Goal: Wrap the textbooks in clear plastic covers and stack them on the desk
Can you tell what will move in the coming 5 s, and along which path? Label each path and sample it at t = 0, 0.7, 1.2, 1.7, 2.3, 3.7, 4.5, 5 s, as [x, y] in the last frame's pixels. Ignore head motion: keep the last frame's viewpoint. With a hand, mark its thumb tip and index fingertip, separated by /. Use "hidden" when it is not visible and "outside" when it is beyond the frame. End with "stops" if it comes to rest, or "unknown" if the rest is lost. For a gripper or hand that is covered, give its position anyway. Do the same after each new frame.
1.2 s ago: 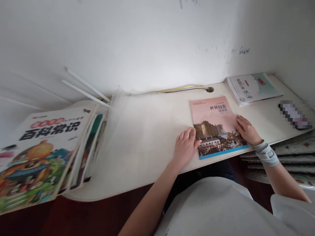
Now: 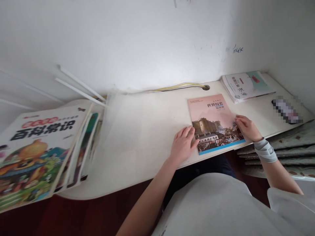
pink history textbook: [215, 123] [214, 122] [214, 123] [215, 124] [209, 126] stops
clear plastic book cover: [177, 130] [177, 130] [177, 130] [177, 130] [177, 128] [169, 132] [172, 129] [173, 131]
left hand: [197, 140]/[195, 130] [214, 151]/[213, 143] [215, 151]/[216, 145] [210, 145]/[211, 150] [175, 149]/[166, 138] [167, 152]/[168, 153] [168, 152]/[169, 147] [168, 151]/[170, 153]
right hand: [237, 121]/[234, 120] [240, 123]/[236, 121] [246, 123]/[242, 120] [247, 122]/[244, 116] [189, 152]/[185, 138] [183, 119]/[186, 103] [177, 101]/[179, 98] [177, 100]/[174, 101]

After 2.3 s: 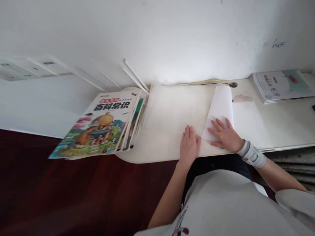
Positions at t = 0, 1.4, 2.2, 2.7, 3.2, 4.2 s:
clear plastic book cover: [202, 119] [194, 122] stops
left hand: [198, 138]/[192, 126] [192, 139]/[193, 139] [193, 139]/[194, 135] [193, 138]/[194, 140] stops
right hand: [211, 143]/[208, 130] [208, 112]/[213, 98] [204, 95]/[205, 93] [205, 94]/[201, 95] [203, 98]/[198, 100] [211, 92]/[209, 90]

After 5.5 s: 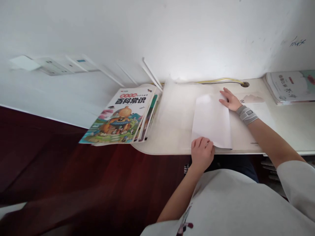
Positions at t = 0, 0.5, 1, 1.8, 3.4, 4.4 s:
pink history textbook: [230, 123] [230, 123] [229, 122] [228, 122] [258, 115] [243, 134]
clear plastic book cover: [204, 121] [206, 121] [205, 121] [205, 121] [257, 115] [242, 132]
left hand: [212, 145]/[215, 146] [216, 148]/[218, 148] [220, 148]/[226, 145] [219, 150]/[223, 147] [282, 113]/[284, 99] [217, 120]/[209, 118]
right hand: [219, 101]/[219, 92] [217, 105]/[217, 94] [218, 103]/[217, 93] [215, 109]/[214, 97] unknown

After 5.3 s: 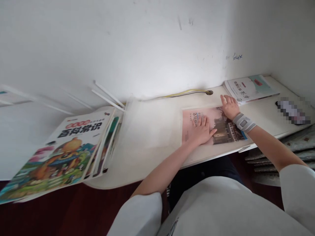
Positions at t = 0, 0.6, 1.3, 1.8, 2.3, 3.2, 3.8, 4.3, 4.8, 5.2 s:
left hand: [216, 129]/[209, 118] [193, 128]/[188, 122] [183, 114]/[182, 113] [210, 119]/[203, 112] [206, 121]/[203, 112] [177, 114]/[172, 109] [181, 114]/[181, 113] [180, 113]/[178, 116] [182, 116]/[180, 114] [223, 140]/[218, 126]
right hand: [221, 106]/[220, 98] [235, 122]/[236, 114] [230, 104]/[231, 104] [227, 103]/[227, 102] [200, 118]/[200, 112] [214, 113]/[214, 105] [212, 109]/[211, 110] [223, 104]/[228, 107] [223, 103]/[225, 107] [223, 102]/[226, 103]

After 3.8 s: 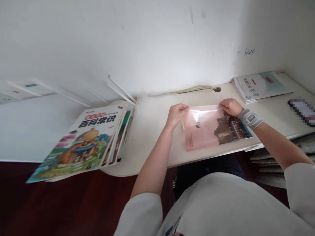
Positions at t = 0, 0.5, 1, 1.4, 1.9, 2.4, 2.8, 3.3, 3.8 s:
pink history textbook: [216, 127] [215, 127] [216, 127] [216, 127] [216, 128] [216, 127] [220, 133] [224, 136] [225, 136]
clear plastic book cover: [214, 125] [214, 124] [215, 126] [216, 126] [216, 126] [216, 126] [220, 133] [224, 136] [225, 136]
left hand: [189, 109]/[189, 109] [188, 109]/[186, 112] [190, 111]/[187, 109] [230, 137]/[225, 123] [227, 134]/[225, 124] [202, 111]/[201, 112] [203, 112]/[203, 116] [212, 117]/[212, 118] [211, 117]/[210, 119]
right hand: [220, 106]/[219, 106] [231, 101]/[236, 105] [231, 100]/[233, 104] [231, 99]/[234, 101] [225, 101]/[226, 101] [236, 103]/[235, 103] [246, 152]/[242, 159] [238, 149]/[235, 155] [238, 149]/[234, 155]

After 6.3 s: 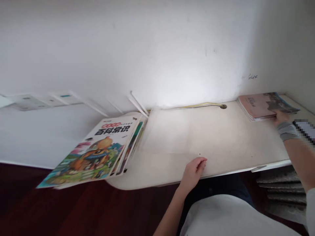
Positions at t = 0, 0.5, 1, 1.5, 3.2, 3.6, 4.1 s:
clear plastic book cover: [168, 134] [166, 134] [186, 136] [194, 137] [198, 135] stops
colorful cartoon encyclopedia book: [97, 148] [97, 148] [97, 148] [97, 148] hidden [185, 134] [181, 140]
left hand: [204, 162]/[206, 162] [185, 146]/[184, 144] [211, 143]/[215, 143] [163, 155]/[164, 152] unknown

